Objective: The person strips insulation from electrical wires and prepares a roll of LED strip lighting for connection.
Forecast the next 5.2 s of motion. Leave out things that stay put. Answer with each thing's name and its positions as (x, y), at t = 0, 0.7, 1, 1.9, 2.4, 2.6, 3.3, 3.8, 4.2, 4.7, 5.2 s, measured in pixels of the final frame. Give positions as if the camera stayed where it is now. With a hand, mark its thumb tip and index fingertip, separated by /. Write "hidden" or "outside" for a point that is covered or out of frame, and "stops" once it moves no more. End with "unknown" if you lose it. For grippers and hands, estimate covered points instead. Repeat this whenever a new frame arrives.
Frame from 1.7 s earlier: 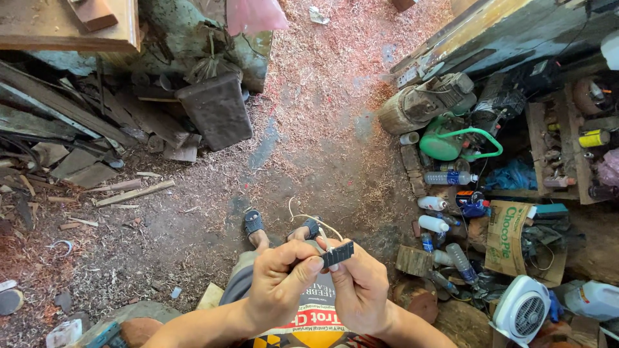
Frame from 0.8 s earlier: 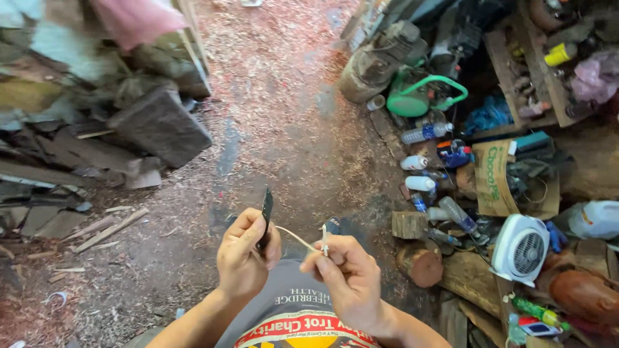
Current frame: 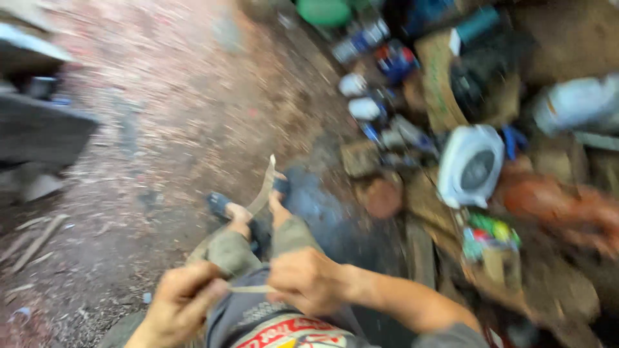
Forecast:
white electrical cable: (253, 288) (176, 268) (147, 254) (198, 182) (224, 165) (228, 162) (236, 158) (232, 161) (234, 160) (233, 159) (217, 155)
flat black knife blade: (119, 281) (133, 295) (175, 287) (208, 201) (245, 185) (247, 185) (244, 178) (239, 177) (244, 172) (239, 170) (221, 173)
left hand: (217, 277)/(213, 278) (121, 310)/(130, 311) (160, 302)/(157, 310) (206, 207)/(207, 203) (240, 189)/(238, 192) (242, 189)/(240, 191) (237, 182)/(240, 186) (233, 182)/(237, 185) (239, 178)/(242, 181) (235, 177)/(239, 180) (219, 178)/(221, 179)
right hand: (271, 298)/(278, 290) (328, 207)/(337, 222) (212, 306)/(195, 252) (234, 189)/(228, 181) (253, 167)/(252, 166) (261, 170)/(257, 170) (258, 166)/(253, 165) (259, 166)/(258, 151) (256, 171)/(257, 151) (252, 182)/(247, 162) (254, 185)/(249, 168)

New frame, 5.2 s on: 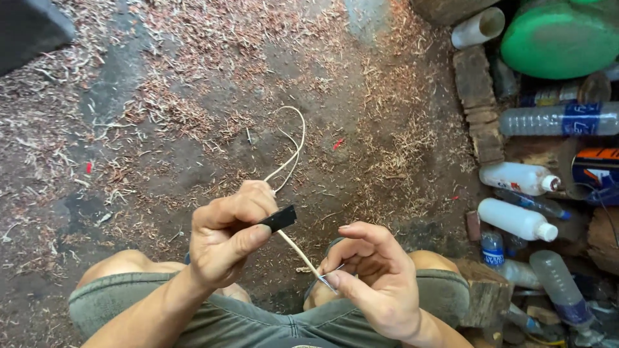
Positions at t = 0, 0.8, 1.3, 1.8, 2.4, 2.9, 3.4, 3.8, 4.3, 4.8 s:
white electrical cable: (288, 161) (277, 163) (251, 207) (258, 167) (256, 168) (259, 169) (257, 167) (243, 160) (221, 167) (232, 168)
flat black knife blade: (279, 219) (293, 204) (237, 172) (285, 185) (301, 189) (307, 194) (302, 194) (282, 190) (268, 200) (278, 200)
left hand: (265, 234)/(268, 232) (279, 214)/(271, 217) (211, 187)/(210, 195) (264, 200)/(262, 212) (286, 203)/(278, 217) (295, 207)/(287, 219) (290, 212)/(284, 215) (268, 209)/(259, 213) (259, 219)/(240, 223) (268, 218)/(255, 221)
right hand: (335, 278)/(343, 229) (337, 252)/(334, 243) (365, 242)/(358, 245) (338, 261)/(331, 262) (349, 272)/(337, 285) (332, 285)/(325, 290) (322, 289)/(316, 288) (331, 273)/(322, 276) (315, 273)/(312, 278) (323, 272)/(317, 287)

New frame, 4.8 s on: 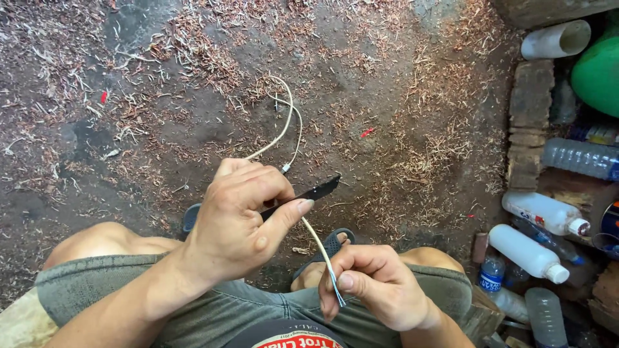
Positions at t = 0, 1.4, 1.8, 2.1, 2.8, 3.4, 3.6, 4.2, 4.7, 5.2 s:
white electrical cable: (273, 142) (301, 159) (305, 163) (310, 166) (312, 167) (317, 169) (319, 170) (315, 169) (314, 171) (318, 175)
flat black knife blade: (317, 191) (338, 221) (335, 231) (329, 231) (325, 216) (325, 226) (320, 222) (330, 238) (323, 240) (324, 230)
left hand: (303, 207)/(287, 208) (316, 238)/(317, 239) (316, 250)/(321, 249) (313, 249)/(319, 249) (307, 234)/(309, 238) (308, 244)/(313, 245) (303, 241)/(309, 243) (311, 256)/(320, 257) (321, 266)/(321, 258) (315, 259)/(313, 249)
right hand: (344, 276)/(332, 289) (353, 253)/(346, 237) (358, 259)/(347, 244) (357, 253)/(348, 244) (365, 259)/(352, 238) (362, 253)/(347, 247) (357, 250)/(348, 245) (355, 240)/(344, 236) (360, 268)/(363, 246) (360, 271)/(357, 256)

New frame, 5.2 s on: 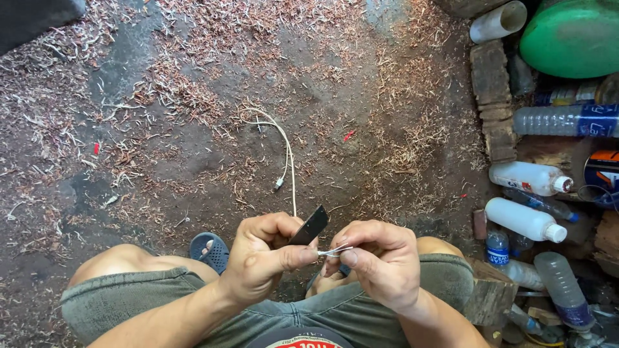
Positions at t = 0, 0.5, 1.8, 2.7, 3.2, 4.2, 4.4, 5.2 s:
white electrical cable: (293, 179) (290, 180) (259, 198) (252, 195) (253, 230) (264, 227) (259, 214) (268, 184)
flat black knife blade: (309, 227) (316, 230) hidden hidden hidden (255, 292) (265, 251) (271, 235)
left hand: (307, 256)/(304, 247) (310, 257)/(310, 246) (306, 311)/(317, 311) (318, 315)/(304, 315) (249, 346)/(237, 342) (273, 301)/(268, 298) (278, 270)/(283, 265) (285, 251)/(288, 250)
right hand: (350, 257)/(344, 244) (355, 256)/(345, 245) (345, 279)/(352, 232) (347, 299)/(340, 290) (289, 336)/(288, 323) (289, 307)/(285, 303) (293, 283)/(293, 276) (309, 259)/(300, 231)

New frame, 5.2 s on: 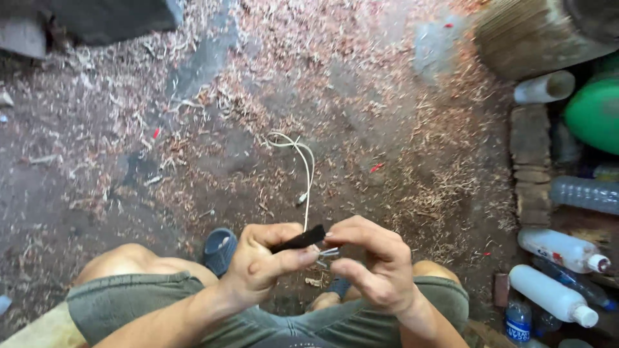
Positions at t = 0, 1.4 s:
right hand: (331, 268)/(329, 240) outside

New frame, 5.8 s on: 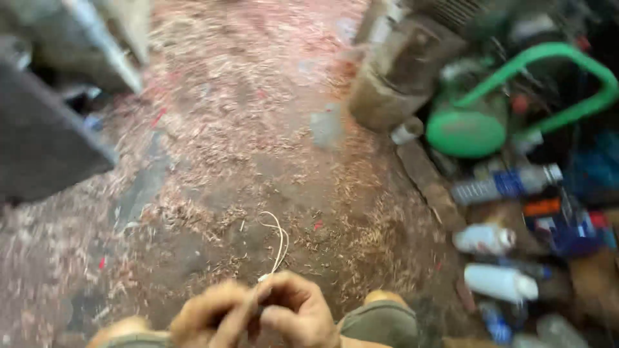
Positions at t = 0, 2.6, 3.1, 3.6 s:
white electrical cable: (280, 246) hidden hidden (276, 328)

